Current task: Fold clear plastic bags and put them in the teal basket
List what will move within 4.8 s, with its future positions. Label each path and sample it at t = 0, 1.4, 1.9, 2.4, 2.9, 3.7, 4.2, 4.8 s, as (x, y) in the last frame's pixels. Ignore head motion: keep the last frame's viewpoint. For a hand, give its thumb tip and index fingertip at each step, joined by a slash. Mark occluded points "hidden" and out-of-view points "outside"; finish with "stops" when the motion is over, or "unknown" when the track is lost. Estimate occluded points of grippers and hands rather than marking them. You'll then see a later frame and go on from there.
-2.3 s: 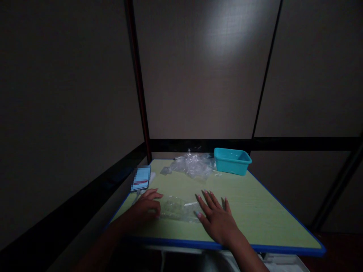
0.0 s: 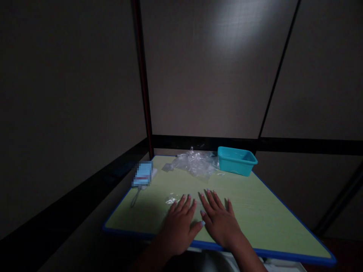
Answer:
flat clear plastic bag: (194, 206) (192, 210) (188, 209) (185, 210) (184, 209) (201, 211) (191, 211) (189, 211)
left hand: (202, 225)/(199, 202) (187, 214)/(185, 195) (177, 209)/(177, 193) (177, 208)/(177, 191) (185, 214)/(186, 195) (195, 221)/(194, 200) (177, 216)/(181, 199) (190, 236)/(192, 207)
right hand: (203, 212)/(201, 195) (202, 212)/(203, 194) (202, 213)/(200, 193) (190, 213)/(190, 195) (193, 212)/(192, 193) (216, 213)/(215, 196) (205, 219)/(202, 198) unknown

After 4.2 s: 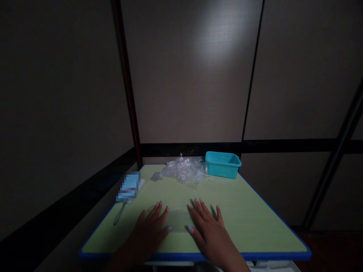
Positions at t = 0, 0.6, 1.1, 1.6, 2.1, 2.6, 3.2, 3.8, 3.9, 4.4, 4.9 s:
flat clear plastic bag: (179, 221) (176, 222) (166, 220) (165, 222) (165, 221) (165, 221) (168, 220) (174, 217) (174, 217) (170, 216) (168, 219)
left hand: (165, 228)/(169, 209) (177, 249)/(179, 217) outside/(180, 219) (152, 251)/(156, 216) (149, 210)/(151, 203) (152, 211)/(149, 207) (151, 209)/(153, 208) (154, 207)/(157, 204) (155, 209)/(159, 201) (156, 209)/(159, 209) (157, 210)/(160, 211)

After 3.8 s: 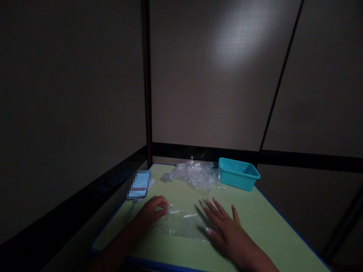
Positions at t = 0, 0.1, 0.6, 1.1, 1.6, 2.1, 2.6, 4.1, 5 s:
flat clear plastic bag: (186, 225) (186, 225) (181, 224) (179, 226) (173, 225) (169, 227) (172, 227) stops
left hand: (165, 210)/(168, 208) (166, 213)/(170, 205) (166, 213)/(169, 214) (167, 214)/(170, 216) (162, 213)/(167, 215) (166, 209)/(167, 210) (166, 208)/(165, 208) (178, 240)/(178, 211) (173, 241)/(173, 216)
right hand: (209, 231)/(203, 207) (203, 222)/(198, 201) (193, 215)/(181, 205) (187, 220)/(174, 209) (182, 235)/(171, 217) (179, 235)/(170, 218) (178, 237)/(171, 218) (178, 236)/(170, 219) (182, 236)/(178, 209)

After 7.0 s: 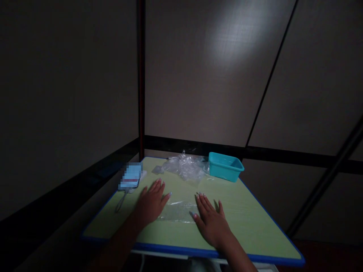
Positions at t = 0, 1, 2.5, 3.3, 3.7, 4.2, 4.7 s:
left hand: (168, 196)/(166, 185) (167, 220)/(174, 201) (172, 191)/(170, 195) (167, 190)/(168, 195) (172, 200)/(175, 196) (178, 228)/(182, 206) (174, 231)/(182, 207)

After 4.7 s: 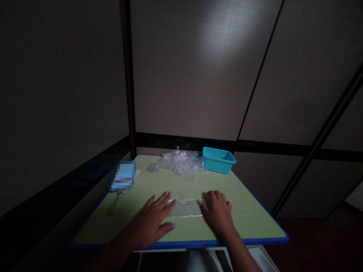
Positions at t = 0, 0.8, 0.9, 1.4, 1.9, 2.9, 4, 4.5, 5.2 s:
flat clear plastic bag: (183, 208) (181, 208) (181, 208) (182, 207) (183, 206) (184, 206) (183, 205) (183, 200) (157, 199)
left hand: (172, 227)/(179, 202) (166, 236)/(176, 208) (166, 236)/(177, 210) (167, 238)/(178, 211) stops
right hand: (203, 201)/(208, 197) (198, 201)/(204, 199) (198, 202)/(204, 200) (199, 197)/(204, 198) (202, 194)/(205, 202) (208, 194)/(210, 193) (204, 195)/(208, 199) (197, 184)/(199, 188) (156, 196)/(160, 198)

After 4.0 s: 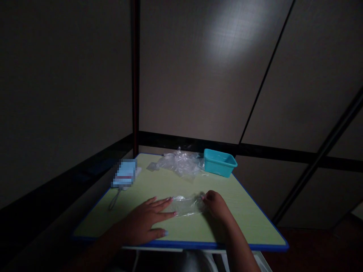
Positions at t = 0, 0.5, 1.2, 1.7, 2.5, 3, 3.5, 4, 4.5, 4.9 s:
flat clear plastic bag: (182, 206) (182, 201) (156, 197) (179, 193) (154, 199) (157, 203) (156, 205) (157, 204) (160, 203) (157, 204)
right hand: (203, 197)/(207, 201) (197, 185)/(198, 190) (156, 195)/(159, 197) (180, 197)/(176, 194) (157, 207)/(160, 191) (173, 214)/(175, 191) (176, 215)/(170, 191) stops

